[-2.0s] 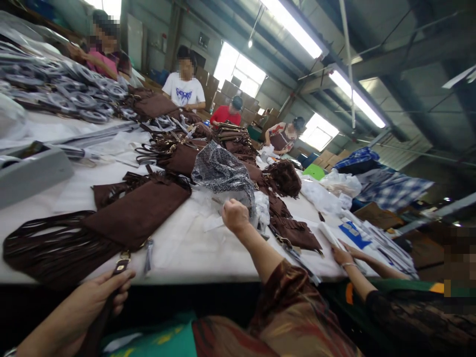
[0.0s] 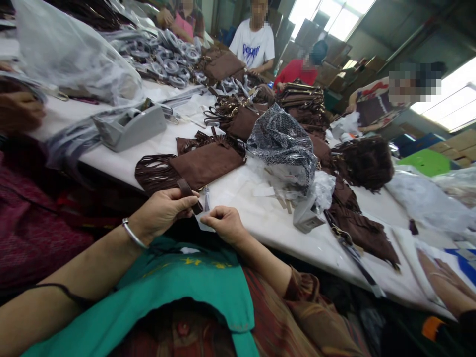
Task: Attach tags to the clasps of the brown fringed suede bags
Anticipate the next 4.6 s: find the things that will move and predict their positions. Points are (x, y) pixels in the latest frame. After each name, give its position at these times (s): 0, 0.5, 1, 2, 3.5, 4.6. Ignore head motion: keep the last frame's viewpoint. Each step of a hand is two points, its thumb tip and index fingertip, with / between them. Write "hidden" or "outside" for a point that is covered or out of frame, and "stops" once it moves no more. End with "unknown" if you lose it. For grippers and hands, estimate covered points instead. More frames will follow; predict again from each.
small translucent plastic sleeve: (205, 221) (202, 224) (205, 222) (197, 233) (201, 226) (204, 238)
left hand: (199, 200)/(198, 196) (201, 199)/(198, 199) (200, 199)/(197, 199) (199, 214)/(196, 214) (186, 192)/(185, 196) (186, 197)/(183, 200)
right hand: (201, 219)/(205, 223) (201, 221)/(200, 220) (206, 218)/(203, 219) (193, 226)/(190, 225) (199, 219)/(198, 209) (193, 223)/(195, 226)

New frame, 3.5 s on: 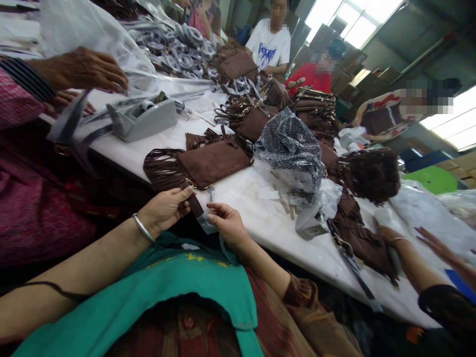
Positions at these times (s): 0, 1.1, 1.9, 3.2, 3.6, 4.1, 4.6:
small translucent plastic sleeve: (207, 224) (210, 237) (202, 233) (199, 234) (205, 232) (204, 227) (206, 224)
left hand: (195, 189)/(193, 193) (196, 194)/(192, 197) (194, 197)/(190, 199) (198, 206)/(196, 208) (203, 208)/(199, 212) (191, 192)/(189, 196) (194, 207)/(192, 208)
right hand: (206, 217)/(205, 207) (201, 221)/(201, 224) (204, 214)/(204, 209) (204, 210)/(206, 208) (201, 215)/(205, 220) (203, 210)/(204, 214) (202, 202)/(203, 207)

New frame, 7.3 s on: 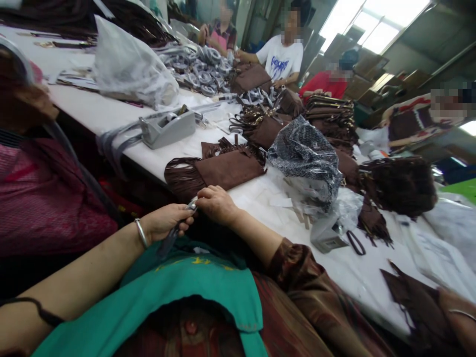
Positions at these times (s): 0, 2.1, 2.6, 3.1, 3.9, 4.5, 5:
small translucent plastic sleeve: (178, 226) hidden hidden (209, 199) (203, 203) (199, 203) (200, 207)
small piece of clear tape: hidden (343, 228) (344, 246) (294, 238) (203, 205) stops
right hand: (199, 206)/(195, 206) (346, 228)/(345, 231) (348, 245)/(344, 247) (294, 241)/(293, 246) (202, 205)/(209, 216) (204, 209)/(203, 214) (207, 206)/(201, 205)

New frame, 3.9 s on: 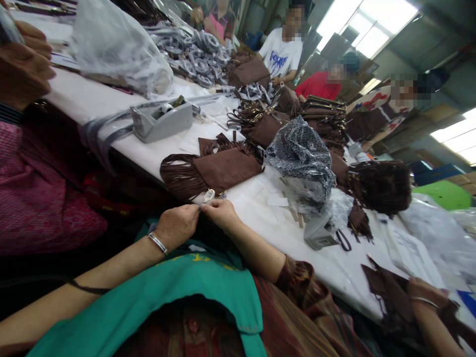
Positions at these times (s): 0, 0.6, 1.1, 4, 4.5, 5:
brown fringed suede bag: (264, 132) (264, 132) (264, 132) (264, 126) (270, 114) (282, 90)
left hand: (199, 213)/(195, 217) (198, 209)/(197, 214) (203, 208)/(203, 210) (264, 120)/(259, 122) unknown
right hand: (201, 206)/(208, 216) (204, 209)/(202, 214) (207, 206)/(200, 205) unknown

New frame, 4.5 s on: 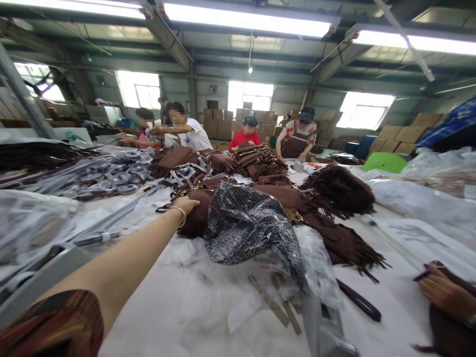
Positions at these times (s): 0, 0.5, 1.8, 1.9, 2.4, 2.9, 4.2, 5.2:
brown fringed suede bag: (177, 210) (140, 212) (95, 325) (95, 322) (100, 333) (112, 329) hidden hidden

